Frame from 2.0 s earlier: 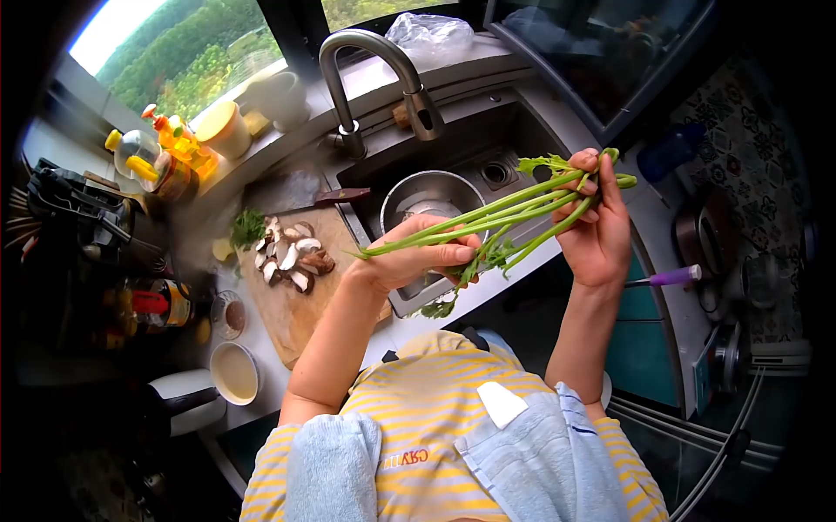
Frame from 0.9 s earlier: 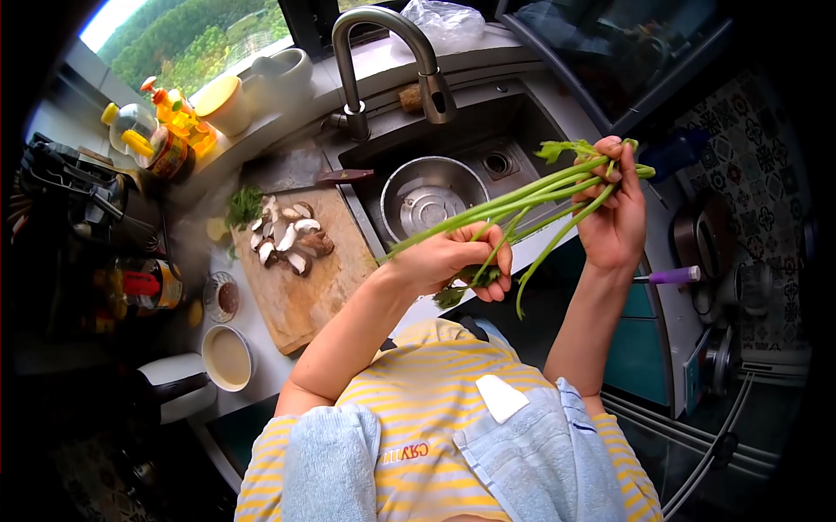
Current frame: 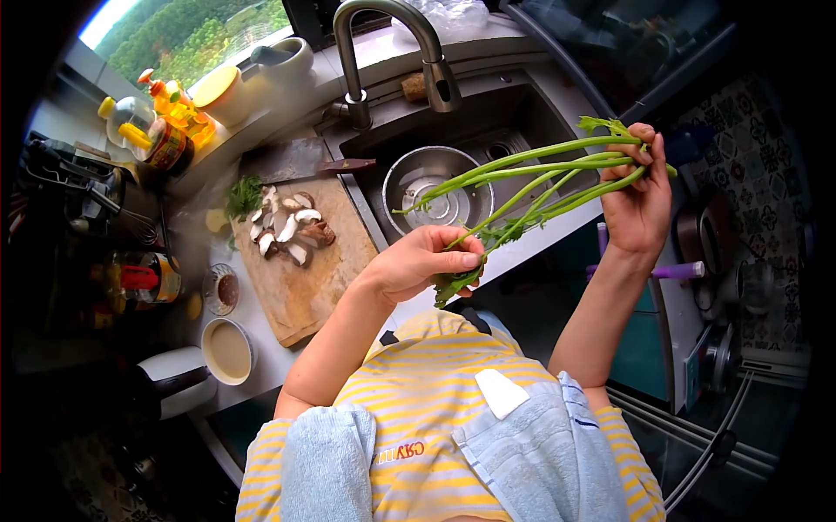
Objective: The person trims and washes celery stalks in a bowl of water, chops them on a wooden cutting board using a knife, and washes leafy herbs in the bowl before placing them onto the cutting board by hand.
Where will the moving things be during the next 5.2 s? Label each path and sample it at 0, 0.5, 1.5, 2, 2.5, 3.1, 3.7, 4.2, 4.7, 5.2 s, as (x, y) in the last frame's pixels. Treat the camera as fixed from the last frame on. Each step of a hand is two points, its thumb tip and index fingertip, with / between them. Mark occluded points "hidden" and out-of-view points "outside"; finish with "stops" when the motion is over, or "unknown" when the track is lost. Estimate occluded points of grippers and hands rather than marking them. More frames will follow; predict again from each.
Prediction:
bunch of green celery stalks: (555, 174) (555, 178) (530, 202) (509, 213) (512, 212) (506, 216) (526, 198) (502, 191) (545, 171) (544, 175)
left hand: (475, 259)/(478, 259) (475, 255)/(475, 246) (468, 231)/(477, 234) (473, 247)/(479, 239) (463, 241)/(474, 246) (467, 243)/(476, 241) (475, 251)/(491, 251) (362, 237)/(380, 227) (240, 171)/(235, 165) (477, 250)/(487, 226)
right hand: (661, 137)/(653, 138) (658, 144)/(646, 143) (503, 210)/(500, 199) (481, 230)/(483, 226) (480, 236)/(478, 233) (477, 238)/(483, 227) (495, 199)/(500, 198) (505, 171)/(505, 173) (552, 141)/(545, 142) (607, 142)/(587, 142)

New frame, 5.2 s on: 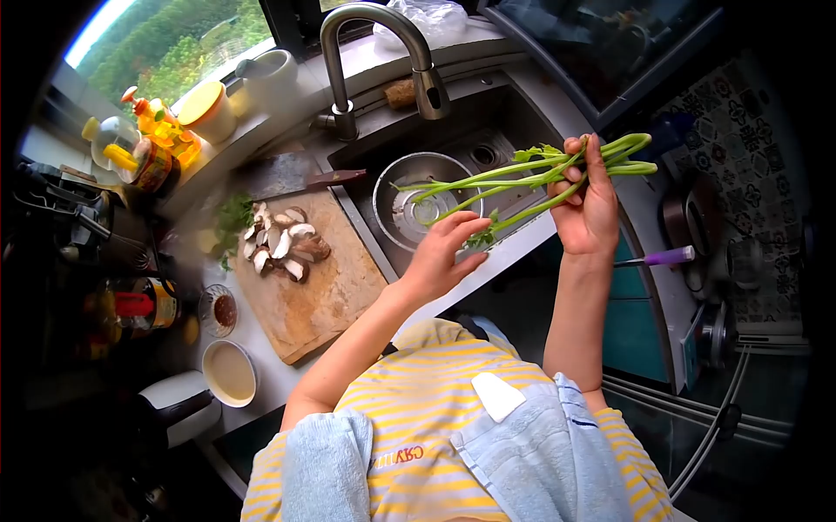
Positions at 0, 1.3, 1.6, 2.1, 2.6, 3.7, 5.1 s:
bunch of green celery stalks: (542, 177) (564, 179) (555, 180) (567, 164) (561, 158) (591, 165) (528, 165)
left hand: (478, 253)/(486, 230) (492, 270)/(499, 280) (479, 274)/(493, 281) (451, 286)/(462, 286) (431, 288)/(436, 288) (429, 285)/(430, 284) (259, 236)/(262, 225)
right hand: (601, 143)/(581, 143) (636, 144)/(627, 150) (630, 141)/(624, 148) (649, 140)/(642, 141) (646, 128)/(640, 130) (604, 135)/(593, 138) (606, 123)/(598, 134)

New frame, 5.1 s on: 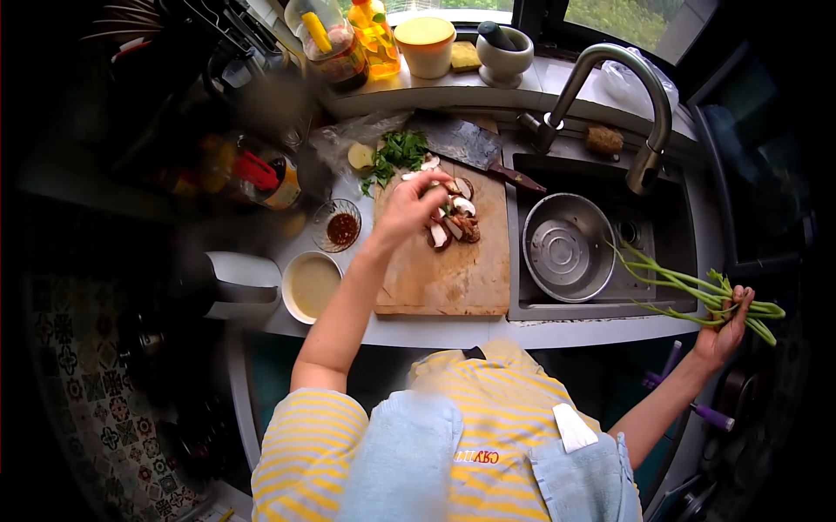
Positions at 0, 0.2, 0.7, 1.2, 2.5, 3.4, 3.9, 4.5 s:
bunch of green celery stalks: (690, 290) (695, 293) (639, 278) (628, 250) (579, 237) stops
left hand: (444, 194)/(450, 185) (415, 158)/(414, 135) (541, 247)/(551, 227) (583, 218)/(581, 219) (548, 269)/(542, 270) (545, 257)/(539, 257) (553, 255)/(554, 256) (552, 266)/(539, 252)
right hand: (750, 295)/(741, 299) (716, 281)/(710, 280) (624, 288)/(625, 289) (611, 251)/(609, 249) (550, 263)/(548, 268) (552, 252)/(549, 257) (557, 251)/(553, 255) (556, 261)/(557, 264)

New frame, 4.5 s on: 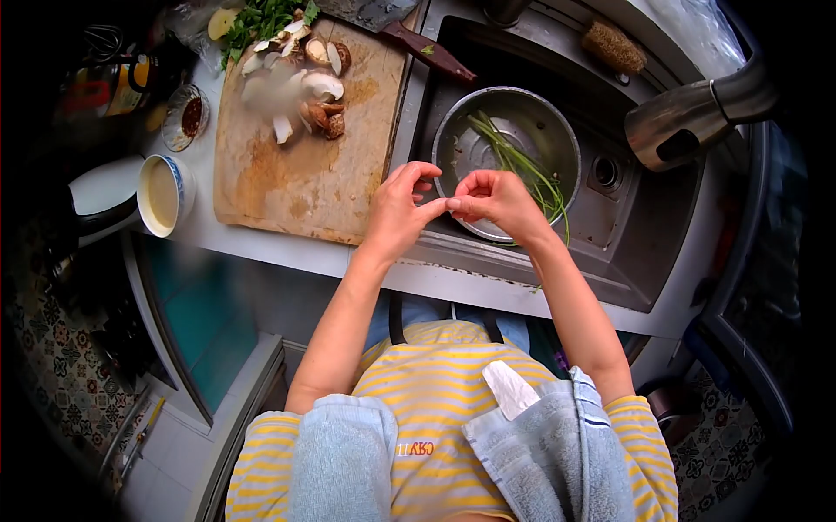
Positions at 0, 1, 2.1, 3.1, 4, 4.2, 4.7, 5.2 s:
bunch of green celery stalks: (521, 164) (525, 160) (513, 176) (558, 175) (572, 175) (571, 177) (555, 178) (584, 185)
left hand: (449, 203)/(436, 175) (434, 199)/(432, 191) (488, 131)/(491, 132) (498, 134)/(498, 128) (512, 158)/(516, 147) (527, 156)/(528, 151) (543, 167)/(542, 155) (525, 155)/(527, 146)
right hand: (454, 200)/(460, 201) (519, 154)/(523, 137) (503, 159)/(506, 150) (540, 172)/(541, 171) (562, 176)/(566, 172) (559, 167)/(559, 167) (538, 183)/(544, 176) (568, 185)/(570, 179)

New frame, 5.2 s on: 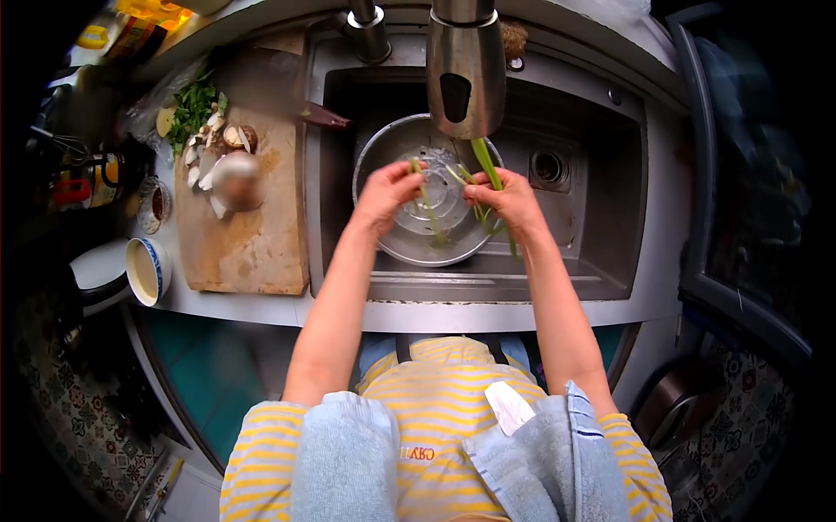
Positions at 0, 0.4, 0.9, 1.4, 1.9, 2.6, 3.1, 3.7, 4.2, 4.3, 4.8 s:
bunch of green celery stalks: (486, 185) (451, 197) (434, 199) (446, 190) (449, 193) (451, 201) (453, 196) (414, 210) (425, 165) (421, 165) (411, 195)
left hand: (422, 176)/(426, 166) (418, 172)/(429, 177) (430, 170)/(427, 169) (421, 188)/(422, 181) (435, 170)/(439, 169) (432, 197)/(431, 192) (456, 176)/(465, 175) (414, 184)/(414, 193) (412, 127)/(425, 130) (412, 133)/(423, 136) (381, 157)/(414, 163)
right hand: (467, 191)/(472, 185) (439, 191)/(438, 191) (442, 194)/(442, 188) (471, 194)/(468, 190) (477, 192)/(470, 196) (480, 209)/(482, 203) (473, 187)/(466, 197) (533, 160)/(525, 169) (418, 160)/(417, 137) (420, 162)/(421, 142) (405, 197)/(407, 187)

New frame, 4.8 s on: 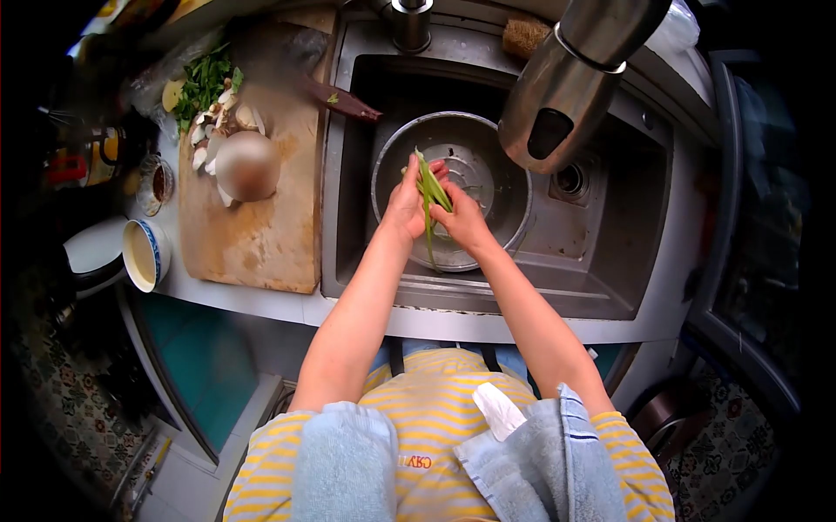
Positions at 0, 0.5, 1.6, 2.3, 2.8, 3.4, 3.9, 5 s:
bunch of green celery stalks: (435, 198) (445, 199) (462, 201) (458, 215) (457, 212) (454, 209) (451, 211) (454, 218)
left hand: (408, 155)/(440, 164) (384, 200)/(409, 193) (426, 161)/(426, 159) (425, 169)/(429, 173) (423, 173)/(428, 168) (414, 155)/(424, 162) (426, 169)/(428, 170) (438, 176)/(435, 174)
right hand: (430, 200)/(432, 188) (435, 197)/(437, 201) (448, 185)/(452, 191) (440, 188)/(441, 194) (440, 183)/(441, 188) (437, 185)/(437, 189) (438, 185)/(432, 185) (448, 188)/(444, 192)

